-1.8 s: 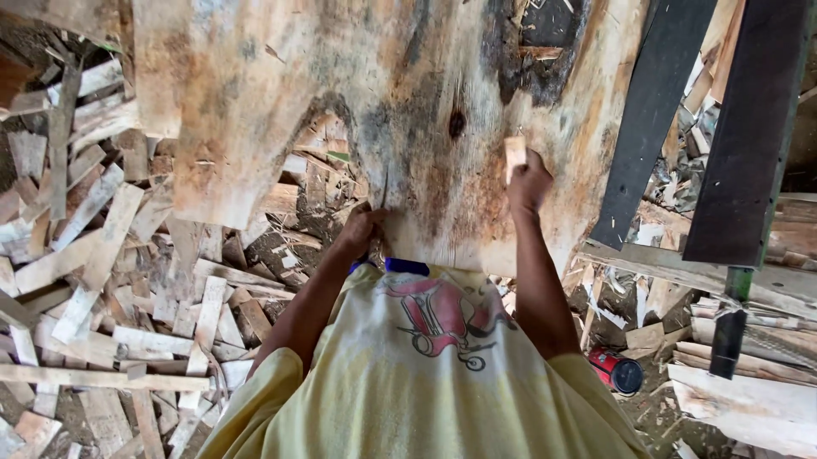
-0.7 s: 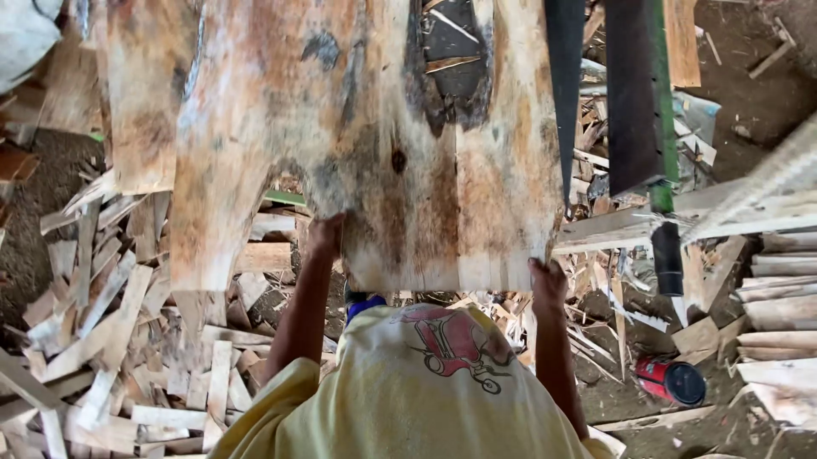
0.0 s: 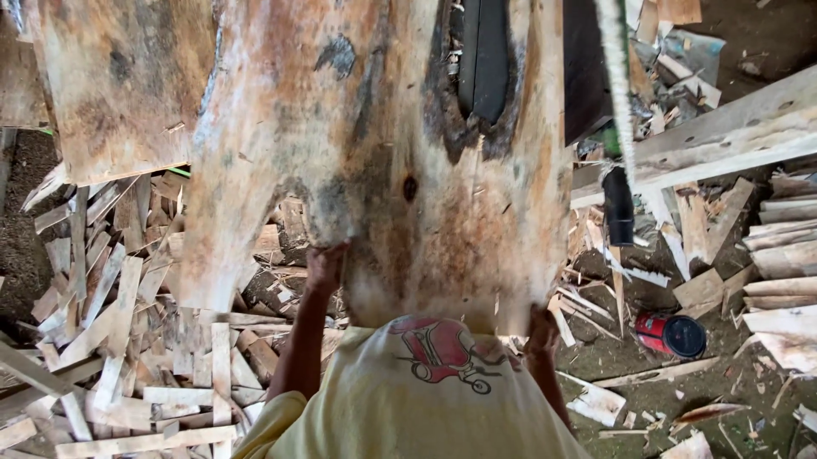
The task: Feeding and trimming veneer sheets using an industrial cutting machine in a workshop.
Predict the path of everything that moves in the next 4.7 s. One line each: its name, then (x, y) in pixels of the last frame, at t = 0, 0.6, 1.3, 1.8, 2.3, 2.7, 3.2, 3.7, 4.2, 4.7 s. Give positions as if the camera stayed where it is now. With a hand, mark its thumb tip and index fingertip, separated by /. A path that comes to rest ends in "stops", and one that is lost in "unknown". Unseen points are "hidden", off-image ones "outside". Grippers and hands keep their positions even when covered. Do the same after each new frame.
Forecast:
forked veneer sheet with a deep notch: (377, 134) (431, 155) (446, 166) (457, 145) (472, 158) (468, 161) (474, 176) (474, 151) (476, 163) (480, 153)
green cutter blade lever with black handle: (597, 83) (597, 83) (597, 83) (741, 198) (739, 220) (731, 221) (719, 227) (736, 214) (722, 216) (739, 224)
left hand: (344, 241)/(339, 258) (417, 267)/(423, 270) (483, 255)/(474, 277) (497, 212)/(494, 218) (407, 237)/(391, 230) (379, 239)/(370, 234) (400, 241)/(399, 242) (401, 229)/(395, 223) (406, 221)/(401, 227) (407, 213)/(403, 218)
right hand: (546, 295)/(542, 297) (575, 304)/(571, 310) (551, 287)/(550, 286) (677, 241)/(643, 223) (657, 248)/(659, 226) (649, 256)/(656, 231) (659, 251)/(671, 227) (655, 254)/(665, 224) (651, 246)/(662, 218) (657, 267)/(668, 229)

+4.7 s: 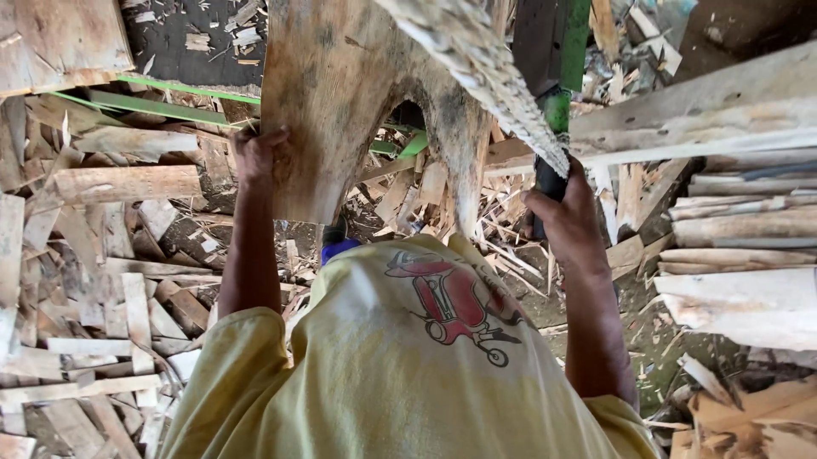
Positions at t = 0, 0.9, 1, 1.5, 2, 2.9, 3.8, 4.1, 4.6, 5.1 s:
forked veneer sheet with a deep notch: (377, 64) (400, 58) (401, 64) (386, 45) (379, 42) (371, 18) (346, 73) (341, 74) outside outside
veneer sheet with a knot and dark-edged hole: hidden hidden hidden hidden hidden hidden (489, 143) (489, 143) (534, 19) outside
green cutter blade lever with black handle: (558, 70) (568, 62) (541, 79) (537, 68) (521, 82) (513, 90) (561, 79) (540, 43) stops
left hand: (283, 127)/(277, 132) (283, 149)/(277, 136) (290, 145)/(283, 132) (293, 118)/(289, 127) (297, 116)/(296, 119) (292, 65)/(288, 62) (251, 154)/(234, 143) (263, 173)/(237, 156) (224, 194)/(195, 185) (222, 196)/(202, 186)
right hand: (527, 192)/(548, 152) (532, 219)/(554, 182) (511, 217)/(533, 190) (510, 208)/(534, 171) (488, 209)/(519, 181) (483, 213)/(503, 190) (565, 165)/(567, 151) (477, 139)/(494, 115) (515, 53)/(533, 35) outside

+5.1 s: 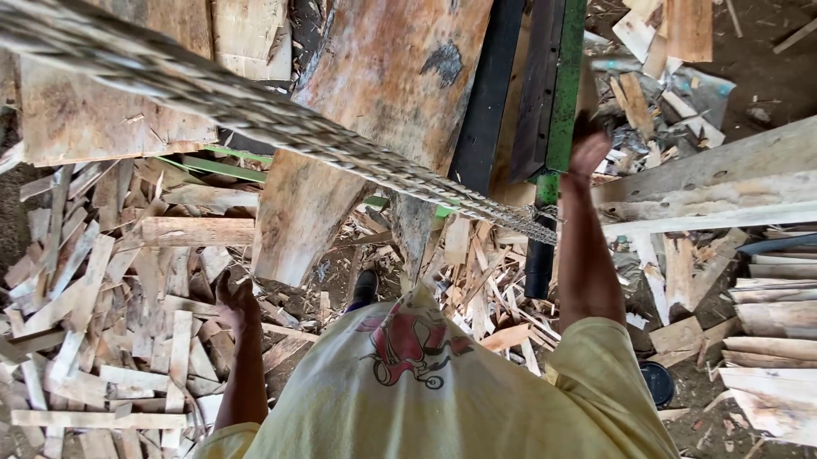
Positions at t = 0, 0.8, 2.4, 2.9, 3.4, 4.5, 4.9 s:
forked veneer sheet with a deep notch: (383, 102) (383, 102) (383, 102) (383, 102) (383, 102) (434, 147) (459, 148)
veneer sheet with a knot and dark-edged hole: (530, 115) hidden (583, 33) (540, 6) hidden (240, 134) (240, 134)
left hand: (243, 278)/(227, 267) (299, 236)/(281, 223) unknown

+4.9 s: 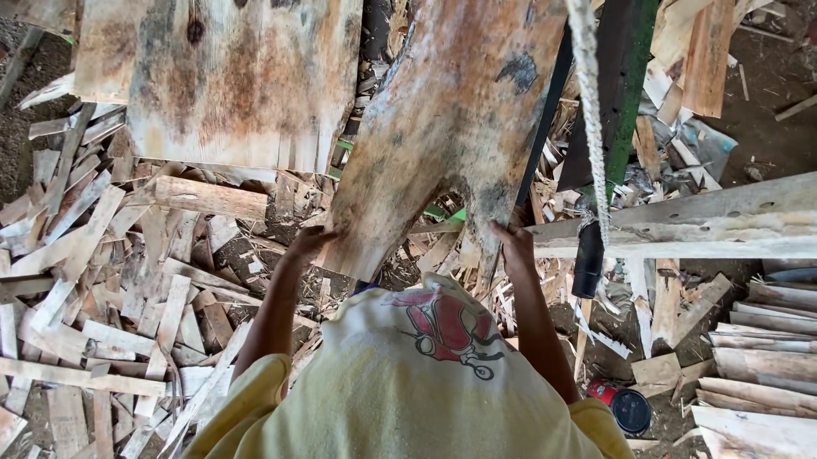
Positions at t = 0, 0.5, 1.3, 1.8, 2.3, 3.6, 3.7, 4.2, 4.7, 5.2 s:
forked veneer sheet with a deep notch: (447, 121) (484, 130) (488, 134) (482, 139) (489, 149) (503, 107) (499, 102) (506, 95) (507, 90) (489, 125)
green cutter blade lever with black handle: (609, 134) (609, 134) (609, 134) (609, 134) (609, 134) (622, 147) (620, 141) (628, 151) (567, 168) (628, 172)
left hand: (343, 236)/(334, 229) (381, 241)/(374, 247) (373, 161)/(395, 157) (394, 174)/(399, 150) (402, 172)/(406, 152) (424, 120)/(425, 103) (424, 121)/(424, 104) (433, 98)/(434, 85) (445, 83)/(432, 61) (413, 143)/(403, 126)
right hand: (491, 223)/(497, 219) (496, 204)/(506, 220) (431, 222)/(454, 189) (512, 256)/(511, 267) (507, 273)/(512, 276) (586, 247)/(602, 234) (587, 249)/(601, 240) (591, 252)/(607, 242) (516, 266)/(535, 251) (585, 274)/(597, 272)

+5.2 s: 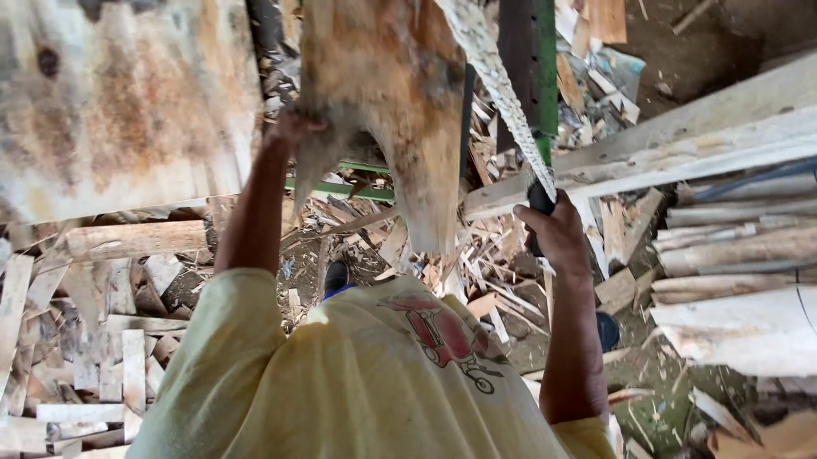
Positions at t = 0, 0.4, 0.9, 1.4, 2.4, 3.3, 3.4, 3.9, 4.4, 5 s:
forked veneer sheet with a deep notch: (383, 83) (375, 118) (380, 121) (344, 120) outside hidden hidden hidden hidden hidden
veneer sheet with a knot and dark-edged hole: (128, 96) (128, 96) (128, 96) (128, 96) (128, 96) (155, 109) (156, 107) (161, 119) (278, 107) (284, 106)
green cutter blade lever with black handle: (536, 96) (515, 107) (499, 123) stops
left hand: (329, 124)/(316, 109) (314, 176)/(314, 168) (329, 165)/(328, 151) (298, 167)/(291, 139) outside (74, 231)/(71, 228) (72, 232)/(76, 232) (89, 246)/(95, 237) (205, 240)/(213, 224) (224, 194)/(290, 189)
right hand: (519, 209)/(532, 204) (548, 213)/(520, 204) (432, 259)/(428, 255) (414, 247)/(416, 253) (179, 176)/(186, 169) (296, 203)/(320, 184) (298, 204)/(324, 188) (284, 198)/(318, 195) (334, 212)/(358, 217) (155, 160)/(189, 160)

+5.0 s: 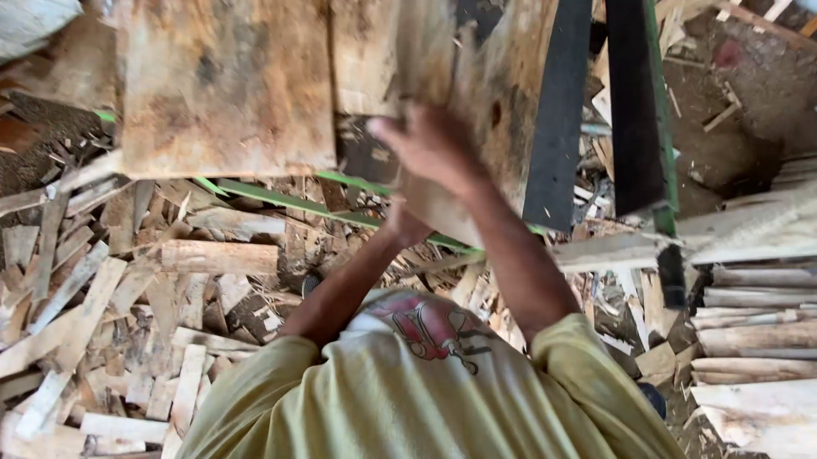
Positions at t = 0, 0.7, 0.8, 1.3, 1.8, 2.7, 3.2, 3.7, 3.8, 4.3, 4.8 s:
veneer sheet with a knot and dark-edged hole: (472, 102) (436, 138) (441, 141) (448, 144) (440, 134) (439, 129) (427, 159) (428, 174) (427, 176) (434, 176) (382, 175)
green cutter blade lever with black handle: (645, 140) (645, 140) (645, 140) (645, 140) (597, 140) (552, 154) (602, 152) (573, 120) stops
left hand: (402, 177)/(452, 177) (428, 243)/(431, 233) (431, 254)/(435, 245) (439, 256)/(445, 248) (435, 223)/(436, 227) (428, 198)/(432, 201) (428, 258)/(431, 253) (315, 274)/(322, 269) (316, 249)/(320, 247) (333, 220)/(336, 216) (316, 240)/(306, 247)
right hand: (394, 134)/(407, 139) (514, 229)/(527, 214) (522, 236)/(533, 227) (608, 233)/(586, 228) (580, 262)/(591, 251) (529, 274)/(539, 255) (576, 251)/(581, 246) (516, 262)/(520, 249) (510, 262)/(513, 248) (506, 269)/(512, 256) (466, 269)/(468, 253)

